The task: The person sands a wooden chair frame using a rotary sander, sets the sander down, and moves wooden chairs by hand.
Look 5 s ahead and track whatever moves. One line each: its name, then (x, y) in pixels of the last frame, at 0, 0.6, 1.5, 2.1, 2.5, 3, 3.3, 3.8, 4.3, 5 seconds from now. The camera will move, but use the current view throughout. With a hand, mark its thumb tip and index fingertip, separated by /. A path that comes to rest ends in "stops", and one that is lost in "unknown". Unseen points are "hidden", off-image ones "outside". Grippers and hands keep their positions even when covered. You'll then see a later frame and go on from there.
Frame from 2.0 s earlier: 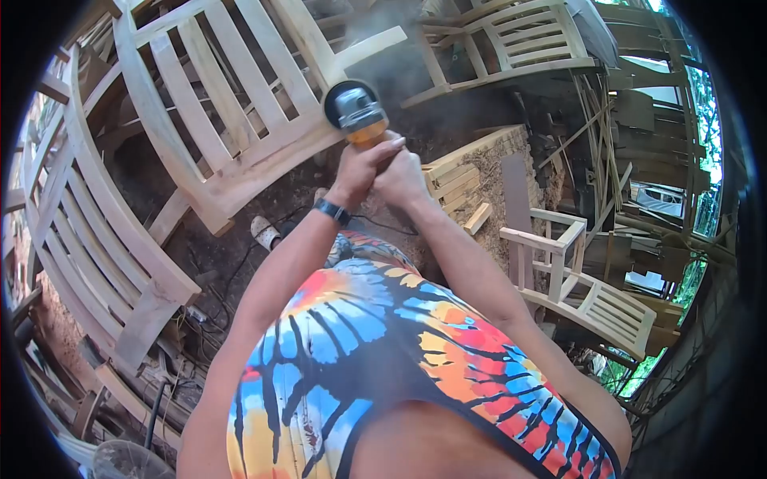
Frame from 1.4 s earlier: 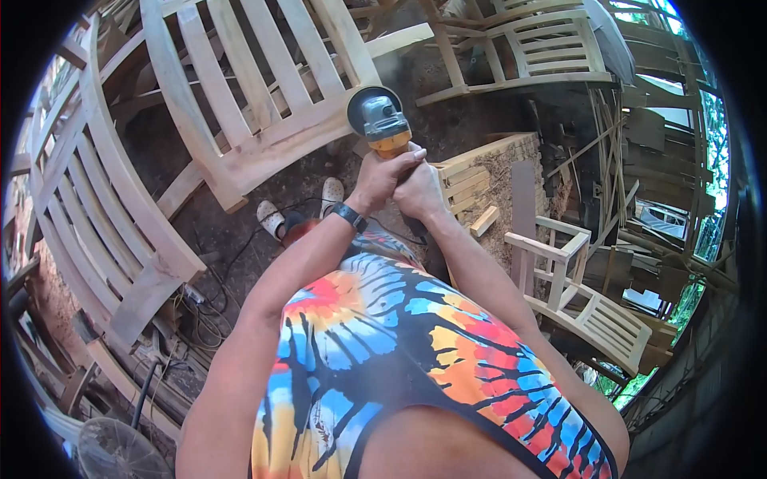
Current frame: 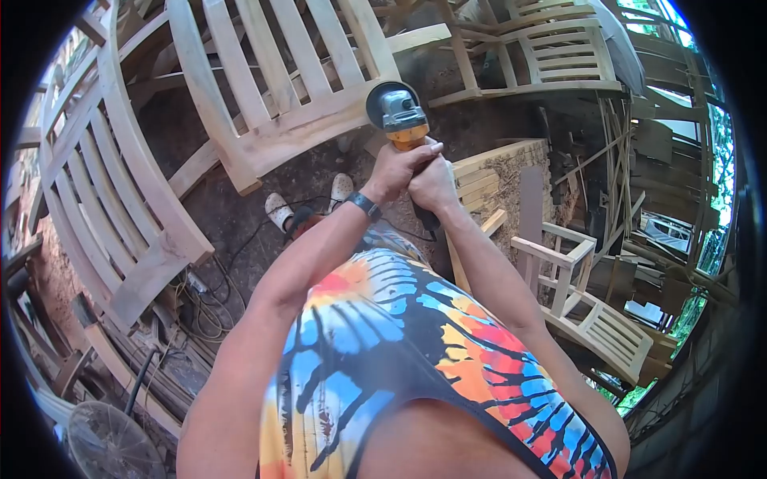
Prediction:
orange and grey rotary sander: (404, 122) (315, 155) (377, 131) (330, 138) (420, 102) (330, 133) (295, 143) (414, 101) (350, 132) (423, 120)
left hand: (435, 147)/(432, 144) (355, 169)/(350, 168) (411, 153)/(409, 151) (370, 153)/(366, 151) (449, 130)/(447, 131) (368, 149)/(366, 148) (338, 154)/(333, 155) (443, 129)/(442, 128) (386, 153)/(385, 151) (452, 148)/(450, 146)
right hand: (405, 164)/(411, 143) (325, 200)/(328, 174) (382, 175)/(387, 152) (344, 182)/(346, 160) (414, 148)/(422, 129) (340, 177)/(344, 155) (308, 190)/(309, 164) (410, 144)/(419, 126) (361, 179)/(366, 165) (419, 166)/(428, 150)

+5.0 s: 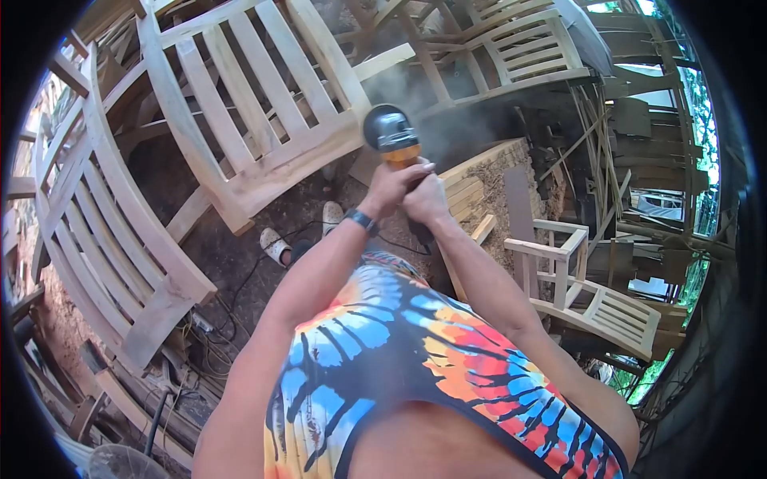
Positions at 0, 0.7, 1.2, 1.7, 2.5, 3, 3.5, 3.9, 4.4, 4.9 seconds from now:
orange and grey rotary sander: (397, 143) (470, 205) (488, 144) (472, 118) (404, 135) (366, 158) (310, 189) (386, 159) (405, 139) (398, 139)
left hand: (427, 166)/(426, 164) (334, 180)/(292, 154) (357, 172)/(337, 137) (382, 165)/(364, 137) (445, 141)/(439, 138) (404, 162)/(399, 159) (347, 188)/(341, 185) (420, 175)/(416, 171) (440, 161)/(435, 160) (433, 158)/(428, 155)
right hand: (400, 187)/(406, 170) (446, 228)/(449, 227) (478, 174)/(477, 168) (470, 155)/(466, 141) (426, 168)/(420, 148) (389, 189)/(385, 170) (339, 224)/(334, 200) (400, 198)/(400, 178) (416, 180)/(416, 163) (404, 181)/(407, 159)

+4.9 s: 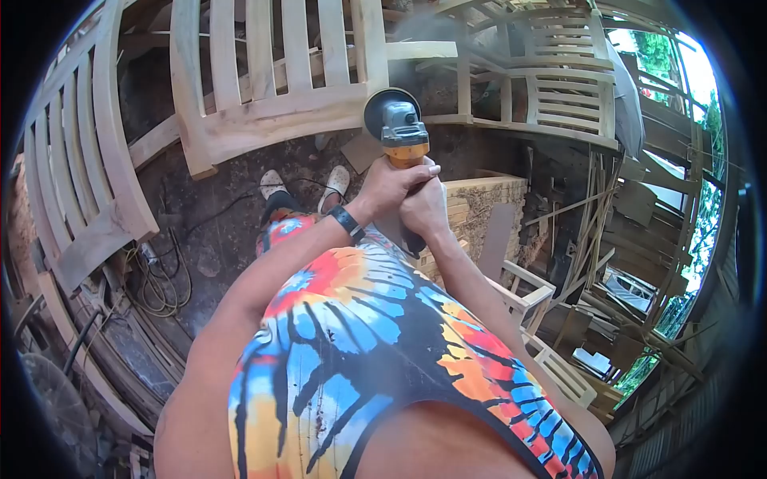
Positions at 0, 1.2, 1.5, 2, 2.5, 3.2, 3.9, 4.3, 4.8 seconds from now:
orange and grey rotary sander: (404, 134) (422, 133) (409, 138) (322, 134) (277, 158) (284, 161) (366, 151) (444, 165) (473, 177)
left hand: (434, 169)/(429, 164) (447, 169)/(443, 167) (438, 174)/(432, 169) (359, 157)/(357, 153) (318, 176)/(314, 172) (328, 179)/(324, 178) (399, 180)/(397, 172) (290, 166)/(253, 121) (303, 154)/(288, 114)
right hand: (393, 182)/(405, 159) (410, 182)/(420, 164) (399, 185)/(407, 163) (329, 183)/(335, 158) (291, 206)/(294, 181) (303, 212)/(300, 188) (367, 200)/(375, 176) (413, 199)/(426, 188) (437, 203)/(445, 198)

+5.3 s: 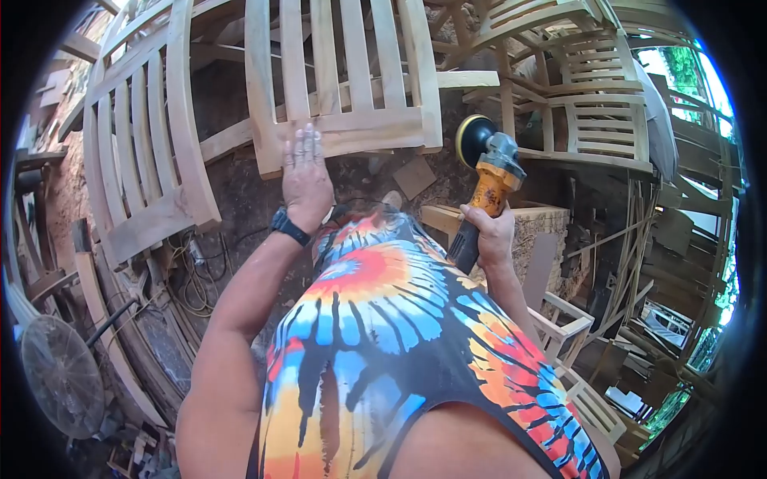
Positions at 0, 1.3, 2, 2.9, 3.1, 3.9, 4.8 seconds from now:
orange and grey rotary sander: (495, 172) (362, 149) (367, 148) (452, 148) (453, 150) (331, 153) (326, 151)
left hand: (319, 173)/(313, 133) (400, 172)/(395, 169) (400, 169)/(396, 165) (323, 171)/(310, 134) (351, 181)/(343, 145) (363, 179)/(358, 178) (359, 174)/(353, 180)
right hand: (465, 208)/(476, 198) (368, 192)/(376, 170) (369, 189)/(377, 170) (430, 194)/(449, 173) (432, 196)/(451, 171) (327, 201)/(338, 177) (322, 201)/(334, 170)

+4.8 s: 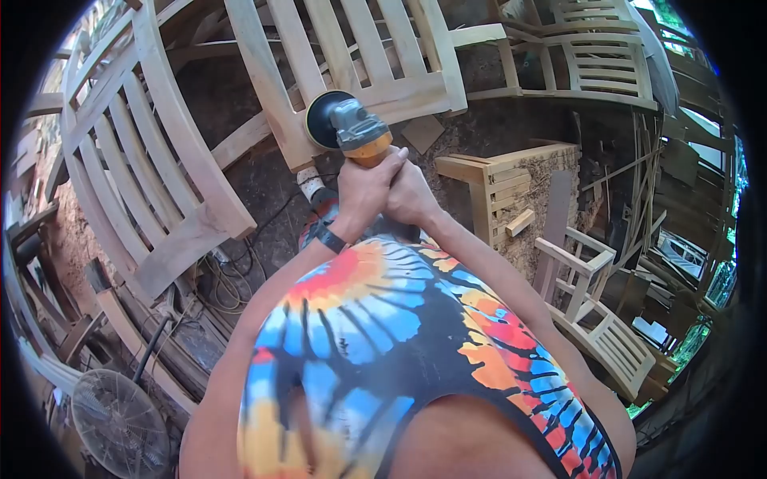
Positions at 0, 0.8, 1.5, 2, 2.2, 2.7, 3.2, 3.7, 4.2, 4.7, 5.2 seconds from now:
orange and grey rotary sander: (360, 133) (360, 130) (406, 118) (392, 136) (443, 125) (498, 162) (483, 143) (358, 132) (429, 120) (445, 115) (447, 100)
left hand: (400, 152)/(390, 157) (403, 148)/(391, 149) (441, 147)/(433, 143) (427, 158)/(420, 156) (470, 155)/(467, 151) (361, 170)/(336, 120) (349, 157)/(345, 117) (400, 165)/(384, 156) (463, 148)/(459, 141) (488, 134)/(480, 131) (491, 103)/(482, 101)
right hand: (368, 186)/(371, 152) (367, 178)/(371, 148) (404, 168)/(411, 145) (400, 178)/(406, 151) (438, 167)/(452, 146) (466, 188)/(478, 181) (453, 183)/(467, 168) (368, 189)/(377, 143) (432, 162)/(443, 132) (459, 158)/(462, 125) (474, 135)/(468, 105)

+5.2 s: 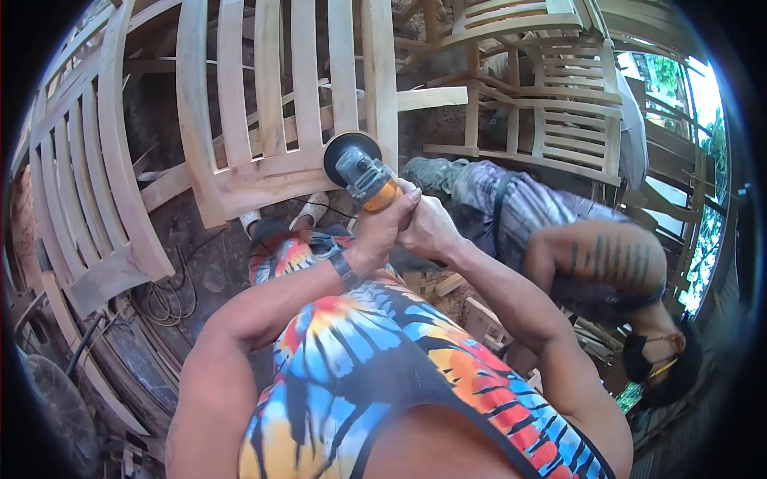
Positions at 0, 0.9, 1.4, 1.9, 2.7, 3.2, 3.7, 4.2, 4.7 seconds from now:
orange and grey rotary sander: (368, 181) (385, 76) (381, 102) (381, 112) (381, 34) (383, 128) (378, 57) (388, 67) (384, 87)
left hand: (413, 191)/(408, 185) (440, 74)/(438, 82) (426, 82)/(421, 83) (420, 82)/(416, 81) (424, 15)/(421, 29) (416, 97)/(411, 98) (417, 27)/(411, 34) (434, 39)/(431, 45) (425, 57)/(422, 62)
right hand: (388, 224)/(391, 188) (417, 124)/(412, 91) (428, 127)/(404, 100) (427, 127)/(408, 105) (429, 60)/(419, 42) (432, 137)/(416, 118) (426, 71)/(412, 51) (437, 85)/(416, 63) (429, 103)/(409, 81)

